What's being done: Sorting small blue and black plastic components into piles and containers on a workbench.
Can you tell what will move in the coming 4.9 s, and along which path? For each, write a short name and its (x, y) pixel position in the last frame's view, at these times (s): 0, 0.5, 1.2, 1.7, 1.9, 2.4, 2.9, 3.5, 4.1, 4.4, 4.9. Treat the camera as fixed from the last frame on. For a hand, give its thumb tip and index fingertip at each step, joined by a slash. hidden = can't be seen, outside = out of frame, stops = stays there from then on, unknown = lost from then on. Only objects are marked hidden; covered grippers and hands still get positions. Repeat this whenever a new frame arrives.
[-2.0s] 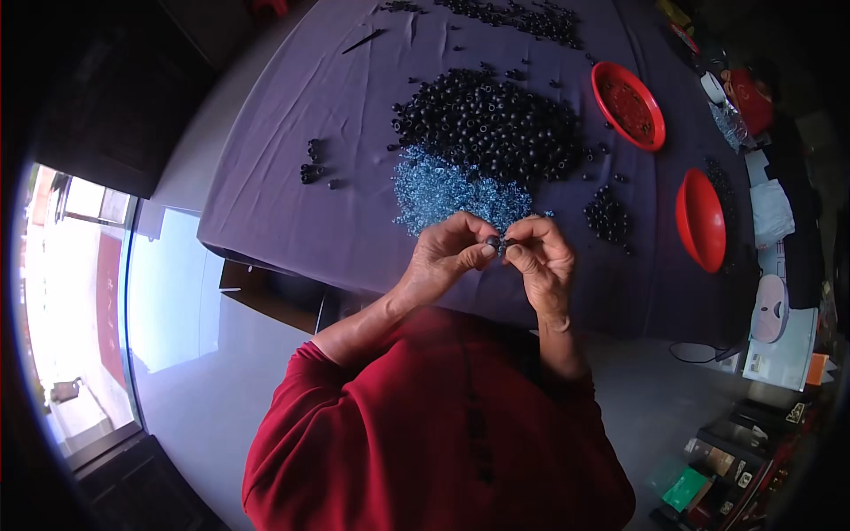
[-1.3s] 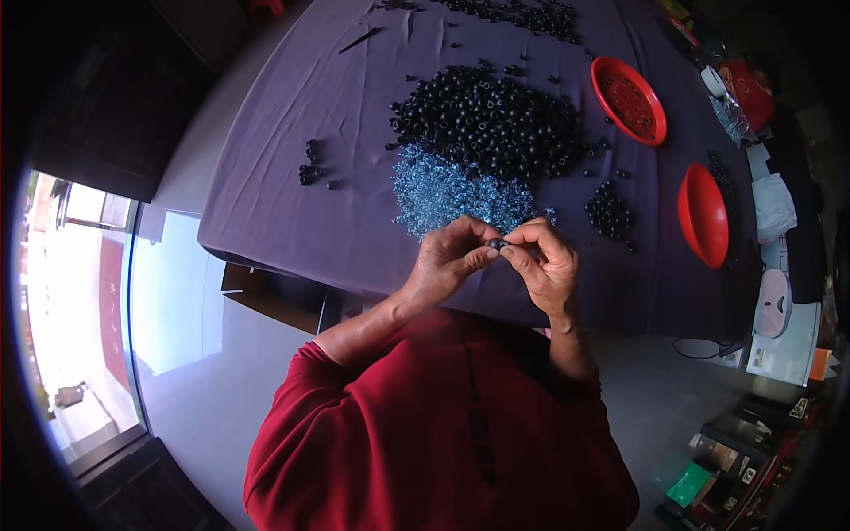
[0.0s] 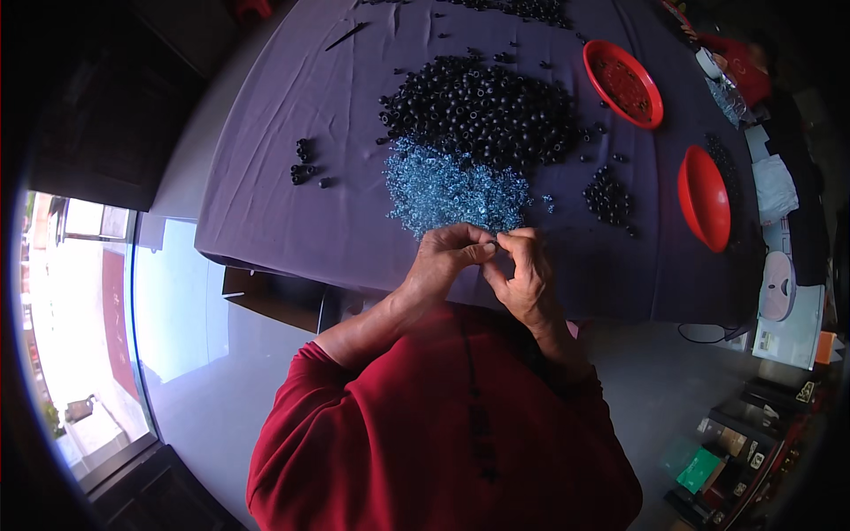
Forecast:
black plastic shell: hidden hidden hidden hidden hidden hidden hidden hidden (459, 217) (462, 218) (498, 235)
left hand: (489, 247)/(491, 243) (479, 251)/(484, 246) (296, 181)/(294, 177) (359, 151)/(357, 137) (381, 145)/(378, 140) (384, 154)/(386, 147) (392, 135)/(389, 134) (418, 170)/(427, 168) (456, 222)/(464, 210) (456, 220)/(469, 213) (494, 238)/(494, 232)
right hand: (491, 255)/(500, 236) (484, 252)/(490, 244) (531, 203)/(531, 195) (537, 205)/(541, 197) (538, 206)/(543, 202) (543, 201)/(541, 197) (544, 205)/(544, 200) (554, 206)/(554, 201) (522, 221)/(525, 218) (526, 224)/(530, 218) (525, 232)/(526, 224)

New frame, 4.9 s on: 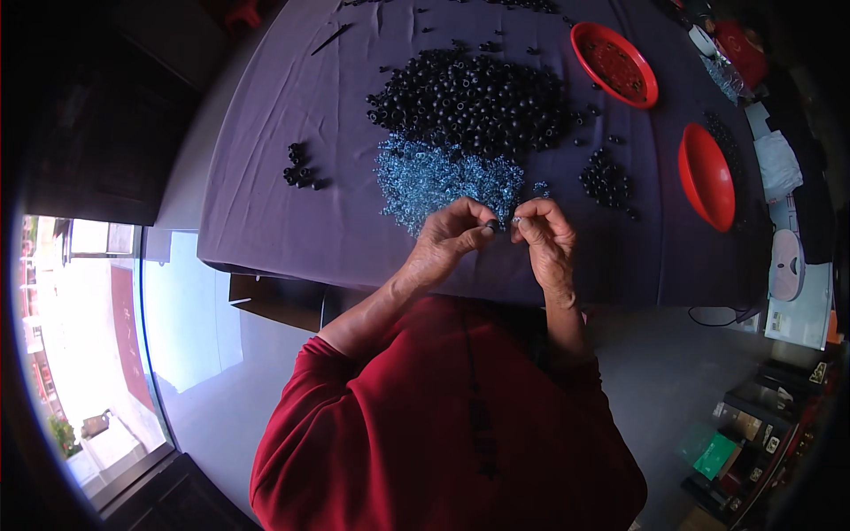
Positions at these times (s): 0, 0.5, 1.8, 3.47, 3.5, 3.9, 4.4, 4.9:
black plastic shell: (493, 226) (497, 235) (500, 220) (522, 219) (522, 219) (517, 207) (516, 206) (512, 199)
small translucent blue plastic insert: hidden hidden (545, 189) (532, 211) (532, 211) (530, 209) (523, 215) (520, 208)
left hand: (489, 228)/(488, 222) (497, 243)/(499, 234) (496, 224)/(500, 217) (519, 228)/(523, 216) (519, 227)/(522, 216) (511, 209)/(514, 204) (515, 210)/(512, 204) (510, 202)/(510, 199)
right hand: (520, 221)/(521, 212) (505, 240)/(509, 236) (549, 189)/(548, 185) (534, 212)/(537, 205) (534, 212)/(538, 203) (534, 213)/(539, 202) (525, 220)/(531, 205) (524, 212)/(527, 208)

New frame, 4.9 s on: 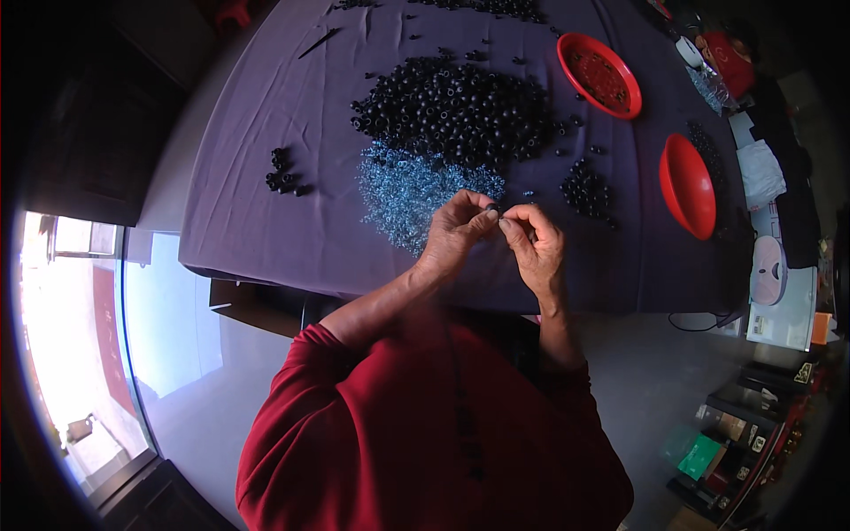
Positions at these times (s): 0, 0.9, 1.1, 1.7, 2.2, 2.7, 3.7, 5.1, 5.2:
black plastic shell: (493, 208) (472, 171) (468, 177) (482, 223) (469, 236) (476, 297) (478, 277) (496, 228) (487, 229)
small translucent blue plastic insert: (501, 218) (519, 217) (516, 219) (492, 223) hidden hidden hidden hidden hidden
left hand: (491, 212)/(491, 208) (471, 176)/(471, 169) (461, 180)/(472, 172) (478, 228)/(482, 217) (463, 239)/(469, 232) (471, 298)/(478, 292) (471, 279)/(479, 276) (491, 231)/(496, 223) (482, 233)/(488, 225)
right hand: (505, 221)/(508, 218) (522, 219)/(522, 213) (517, 223)/(518, 216) (498, 227)/(499, 217) (523, 229)/(530, 229) (538, 161)/(541, 153) (545, 136)/(552, 135) (535, 222)/(531, 214) (530, 225)/(529, 218)

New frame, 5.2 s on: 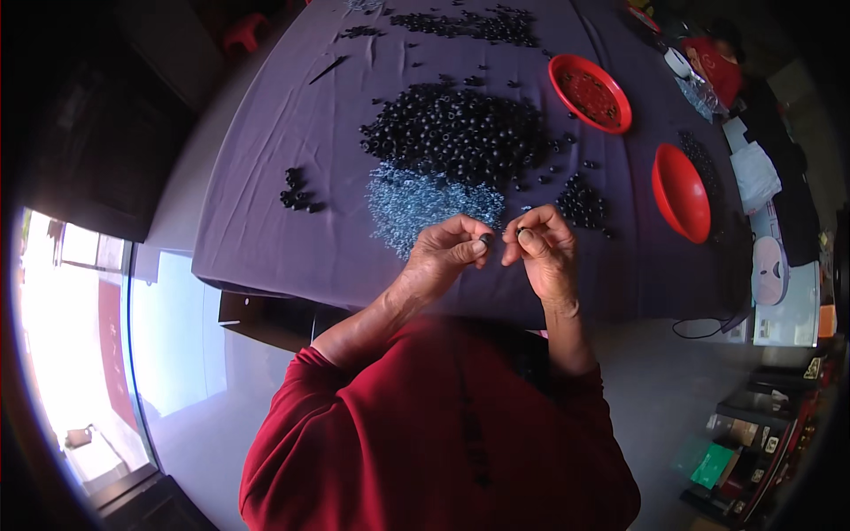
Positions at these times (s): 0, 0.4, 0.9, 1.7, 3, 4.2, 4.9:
black plastic shell: (486, 239) (477, 234) (483, 221) (479, 222) hidden hidden hidden
small black plastic cap: (522, 232) (487, 232) (489, 221) hidden hidden hidden hidden
left hand: (481, 243)/(487, 236) (473, 238)/(476, 228) (483, 228)/(484, 219) (476, 225)/(480, 219) (290, 198)/(289, 192) (424, 222)/(430, 213) (454, 248)/(455, 231)
right hand: (525, 233)/(524, 227) (495, 234)/(490, 223) (498, 223)/(493, 214) (482, 239)/(486, 211) (536, 222)/(541, 207) (523, 219)/(526, 213) (516, 223)/(522, 220)

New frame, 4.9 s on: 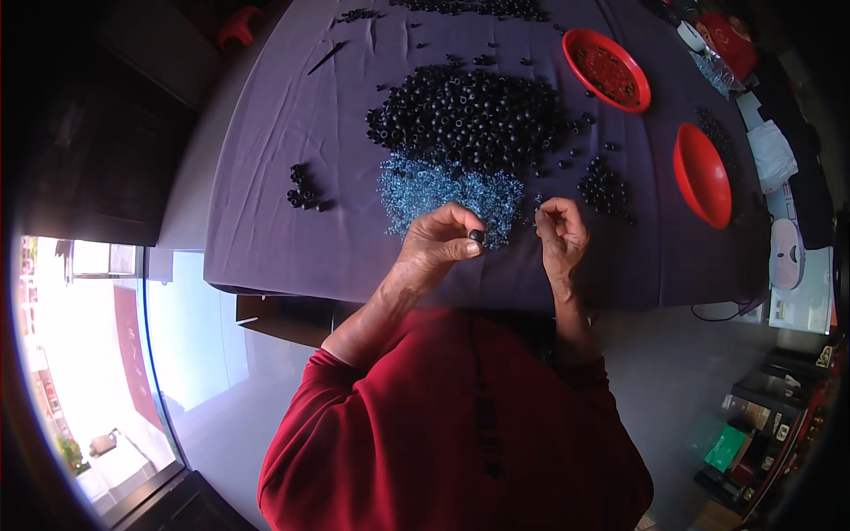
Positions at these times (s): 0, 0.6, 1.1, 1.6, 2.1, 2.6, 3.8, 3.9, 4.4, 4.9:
black plastic shell: (475, 236) (474, 228) (479, 236) (479, 241) (482, 243) (472, 260) (479, 235) (480, 236) (481, 238) hidden
small translucent blue plastic insert: (539, 211) (499, 238) (488, 238) hidden hidden hidden hidden hidden hidden hidden
left hand: (476, 246)/(476, 226) (466, 233)/(472, 220) (472, 241)/(478, 230) (476, 246)/(480, 235) (474, 246)/(478, 240) (467, 263)/(472, 251) (479, 244)/(476, 233) (479, 244)/(476, 235) (475, 241)/(476, 234) (469, 250)/(473, 245)
right hand: (538, 212)/(544, 208) (504, 241)/(507, 232) (497, 239)/(498, 234) (488, 246)/(489, 241) (513, 239)/(509, 224) (546, 151)/(554, 152) (493, 232)/(491, 225) (492, 234)/(489, 225) (479, 251)/(483, 225) (476, 246)/(478, 240)

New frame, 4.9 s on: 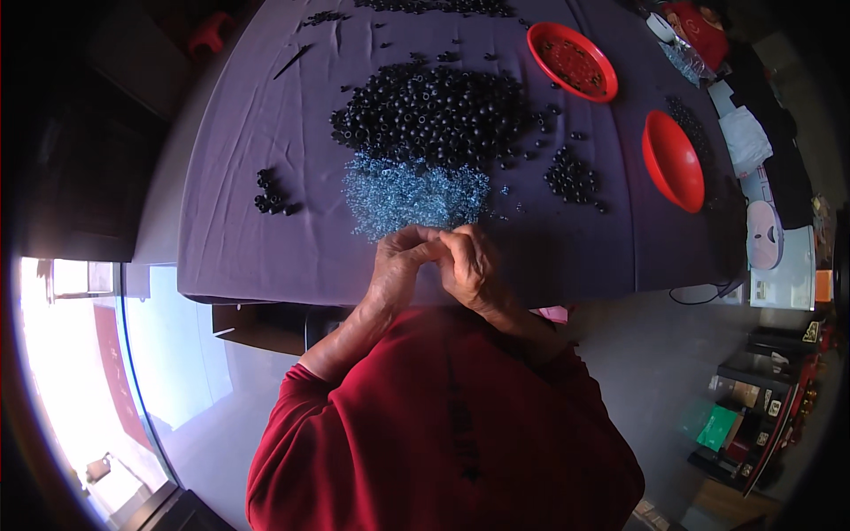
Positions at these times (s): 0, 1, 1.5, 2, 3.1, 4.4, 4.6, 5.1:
black plastic shell: hidden hidden hidden (439, 217) (433, 254) (451, 240) (454, 237) (455, 246)
small translucent blue plastic insert: hidden hidden hidden hidden (488, 212) (476, 229) (482, 227) hidden
left hand: (436, 246)/(441, 241) (322, 140)/(315, 133) (348, 150)/(349, 150) (429, 216)/(439, 209) (430, 254)/(433, 248) (442, 239)/(453, 234) (444, 239)/(453, 233) (447, 247)/(454, 240)
right hand: (443, 241)/(445, 235) (512, 219)/(513, 213) (527, 217)/(527, 210) (499, 214)/(501, 205) (494, 213)/(495, 206) (481, 234)/(482, 212) (485, 232)/(482, 213) (492, 222)/(491, 212)

